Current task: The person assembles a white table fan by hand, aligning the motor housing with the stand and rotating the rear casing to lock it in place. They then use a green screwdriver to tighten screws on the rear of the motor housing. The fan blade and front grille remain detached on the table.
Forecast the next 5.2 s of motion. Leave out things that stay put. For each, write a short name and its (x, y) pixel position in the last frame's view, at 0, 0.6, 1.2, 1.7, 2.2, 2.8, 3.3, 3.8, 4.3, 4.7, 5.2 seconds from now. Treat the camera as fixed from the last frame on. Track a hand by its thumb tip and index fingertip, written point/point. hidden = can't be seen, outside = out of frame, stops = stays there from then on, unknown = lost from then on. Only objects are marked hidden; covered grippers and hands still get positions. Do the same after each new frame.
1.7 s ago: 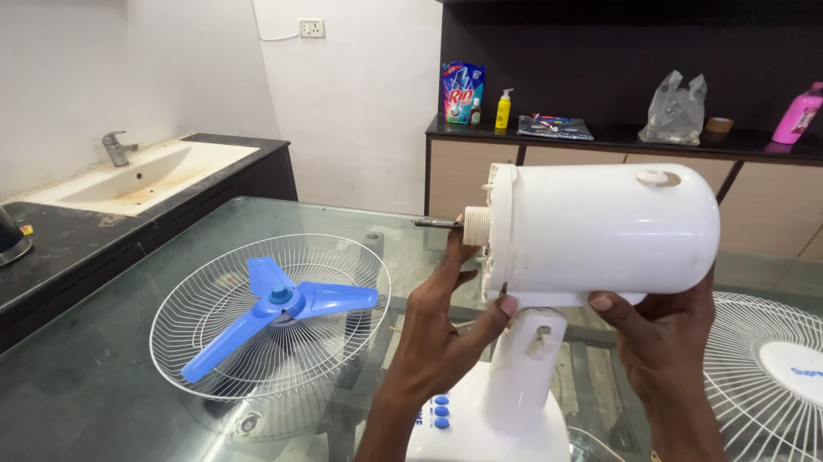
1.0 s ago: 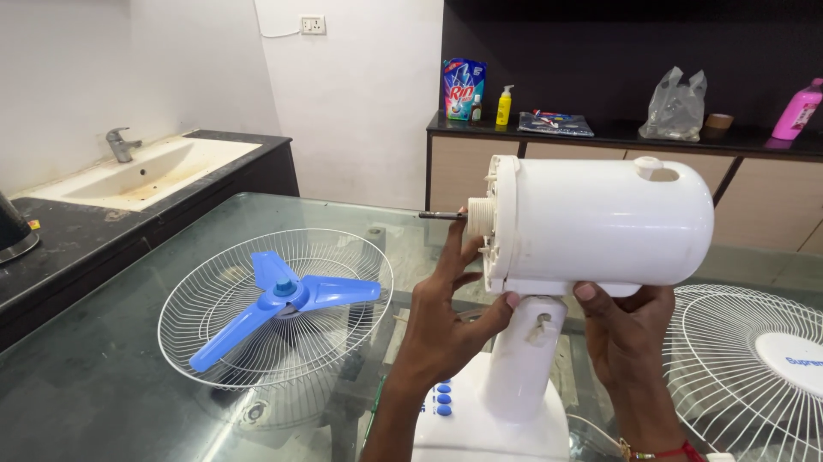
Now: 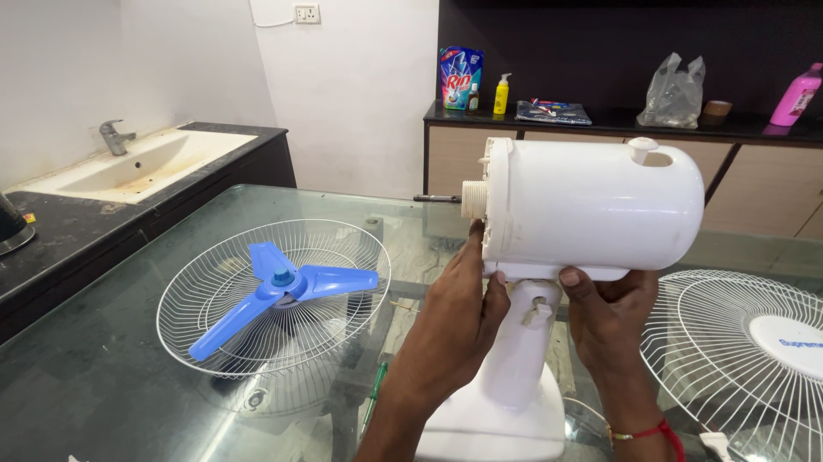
white table fan body (motor housing on stand): (559, 237) (554, 237) (553, 235) (552, 239) (549, 239) (536, 244) (531, 248) (527, 251) (526, 251) (538, 244) (537, 251)
left hand: (505, 272)/(478, 220) (505, 277)/(479, 218) (501, 280)/(481, 210) (509, 280)/(465, 218) (506, 280)/(480, 221) (537, 291)/(472, 224) (510, 284)/(463, 225) (471, 258)/(459, 223) (481, 264)/(464, 222) (514, 281)/(487, 229) (523, 285)/(503, 245)
right hand: (567, 272)/(597, 235) (566, 273)/(616, 232) (580, 262)/(587, 245) (581, 269)/(591, 235) (581, 260)/(578, 230) (559, 269)/(602, 243) (541, 273)/(574, 235) (481, 318)/(580, 252) (496, 301)/(557, 250) (515, 300)/(542, 243) (526, 311)/(548, 264)

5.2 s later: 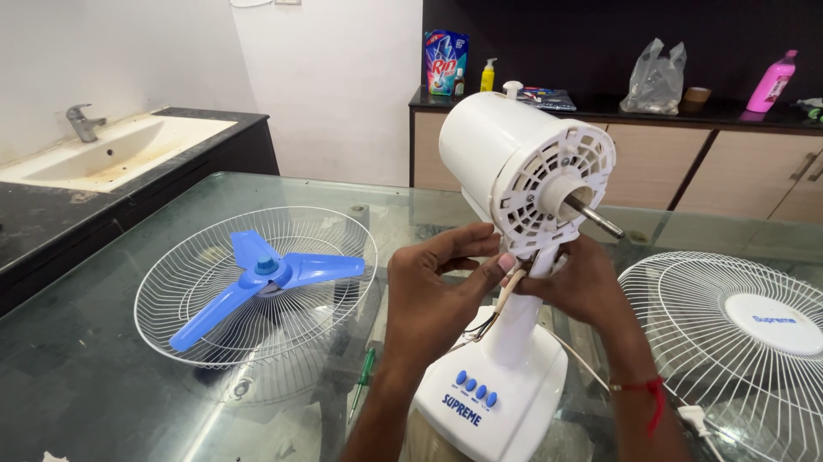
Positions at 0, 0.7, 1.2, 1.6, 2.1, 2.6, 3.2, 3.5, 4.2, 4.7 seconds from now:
white table fan body (motor housing on stand): (525, 228) (522, 226) (524, 215) (527, 214) (526, 213) (526, 211) (527, 215) (529, 213) (535, 215) (534, 218)
left hand: (512, 259)/(492, 221) (507, 246)/(472, 207) (526, 233)/(479, 178) (515, 226)/(476, 180) (514, 224)/(478, 176) (521, 228)/(483, 178) (516, 227)/(486, 182) (511, 223)/(477, 177) (493, 224)/(481, 187) (507, 248)/(480, 202)
right hand: (513, 288)/(534, 243) (521, 293)/(551, 218) (578, 228)/(617, 148) (578, 212)/(610, 151) (568, 220)/(607, 151) (567, 219)/(604, 156) (563, 226)/(597, 159) (563, 226)/(602, 155) (584, 218)/(599, 181) (576, 246)/(581, 214)

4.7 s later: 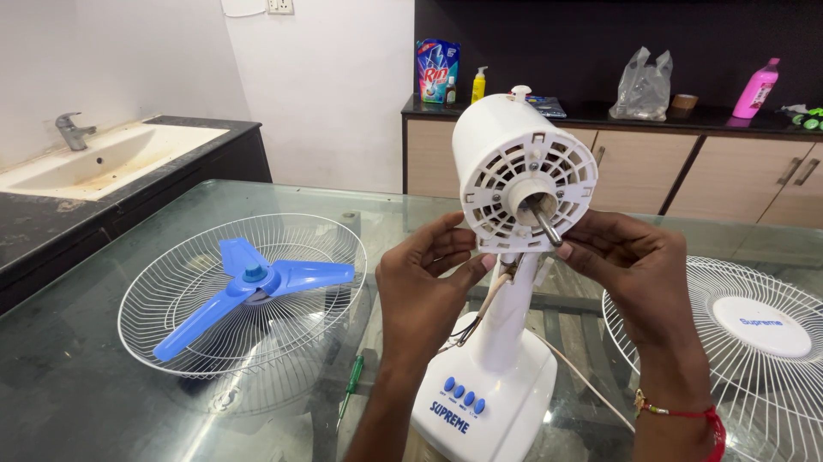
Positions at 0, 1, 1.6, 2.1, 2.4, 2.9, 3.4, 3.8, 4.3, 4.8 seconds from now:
left hand: (492, 257)/(466, 211) (501, 254)/(470, 210) (498, 253)/(485, 230) (493, 251)/(485, 234) (501, 253)/(466, 208) (482, 218)/(464, 176) (481, 224)/(462, 187) (491, 228)/(465, 183) (492, 222)/(455, 174) (493, 230)/(460, 181)
right hand: (561, 254)/(565, 223) (549, 257)/(557, 238) (553, 255)/(555, 243) (550, 257)/(553, 238) (595, 223)/(588, 187) (586, 203)/(587, 168) (581, 205)/(597, 162) (578, 203)/(582, 166) (581, 205)/(582, 167) (572, 205)/(564, 170)

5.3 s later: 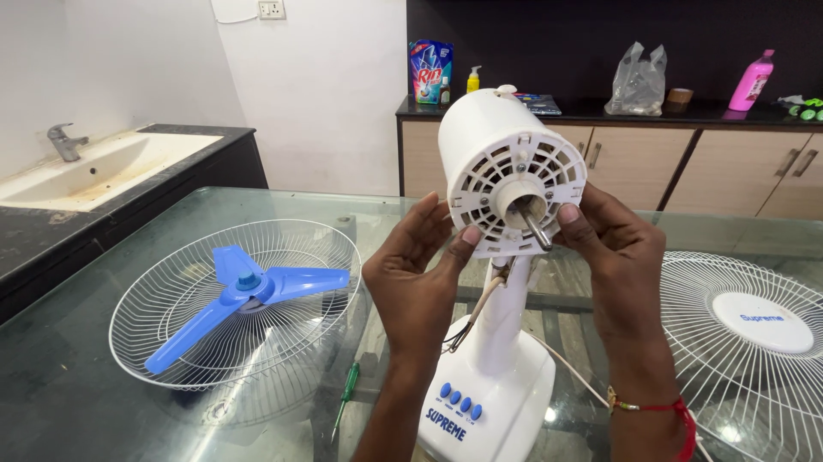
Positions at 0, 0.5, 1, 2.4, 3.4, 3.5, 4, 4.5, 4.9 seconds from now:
white table fan body (motor housing on stand): (508, 230) (508, 229) (506, 228) (510, 231) (521, 233) stops
left hand: (473, 233)/(436, 196) (468, 233)/(451, 196) (476, 261)/(461, 205) (468, 248)/(465, 218) (507, 259)/(447, 180) (507, 255)/(448, 182) (506, 255)/(450, 183) (517, 267)/(459, 184) (512, 269)/(460, 186)
right hand: (562, 209)/(563, 179) (556, 229)/(551, 200) (537, 264)/(531, 230) (511, 268)/(554, 185) (506, 275)/(633, 170) (504, 273)/(633, 170) (520, 268)/(641, 168) (532, 246)/(602, 167) (528, 244)/(612, 173)

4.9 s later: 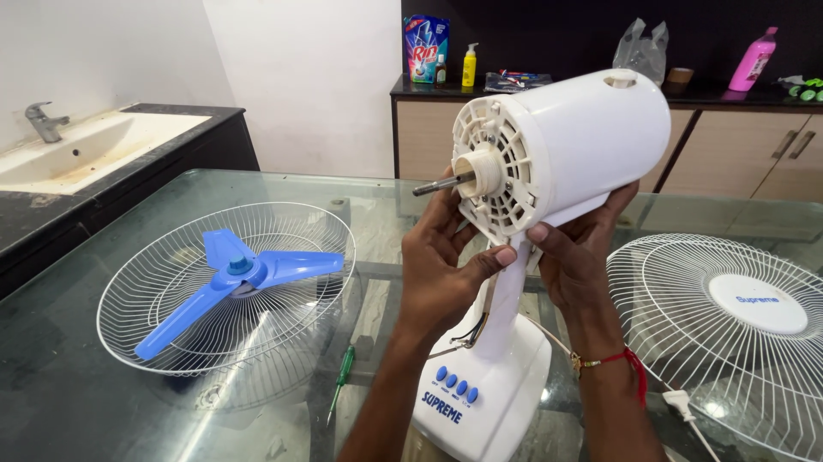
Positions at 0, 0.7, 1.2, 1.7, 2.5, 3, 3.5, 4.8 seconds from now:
left hand: (517, 252)/(463, 165) (522, 253)/(473, 168) (521, 254)/(465, 167) (520, 251)/(455, 166) (528, 253)/(441, 151) (537, 237)/(447, 153) (549, 248)/(439, 152) (469, 201)/(453, 163)
right hand: (533, 226)/(623, 152) (541, 228)/(618, 158) (532, 236)/(608, 166) (544, 229)/(599, 171) (590, 199)/(626, 153) (583, 191)/(630, 147) (603, 191)/(666, 146) (570, 118)/(546, 100)

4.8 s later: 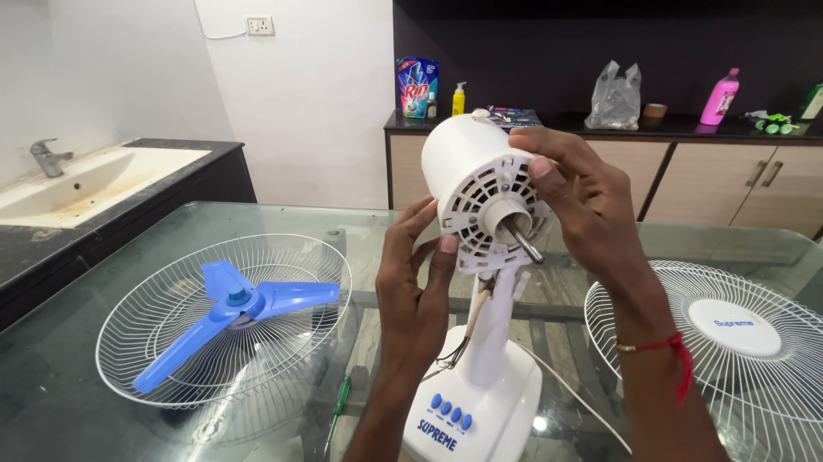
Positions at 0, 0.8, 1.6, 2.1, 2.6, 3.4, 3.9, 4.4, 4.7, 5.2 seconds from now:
left hand: (451, 238)/(436, 204) (442, 236)/(437, 199) (467, 253)/(410, 189) (471, 253)/(435, 196) (479, 259)/(435, 204) (526, 281)/(418, 199) (529, 280)/(427, 189) (529, 275)/(427, 188) stops
right hand: (537, 166)/(517, 148) (537, 159)/(487, 154) (548, 223)/(548, 185) (540, 233)/(554, 187) (545, 266)/(538, 251) (553, 241)/(555, 163) (528, 251)/(556, 167) (531, 253)/(559, 173) (530, 251)/(558, 170) (527, 256)/(566, 177)

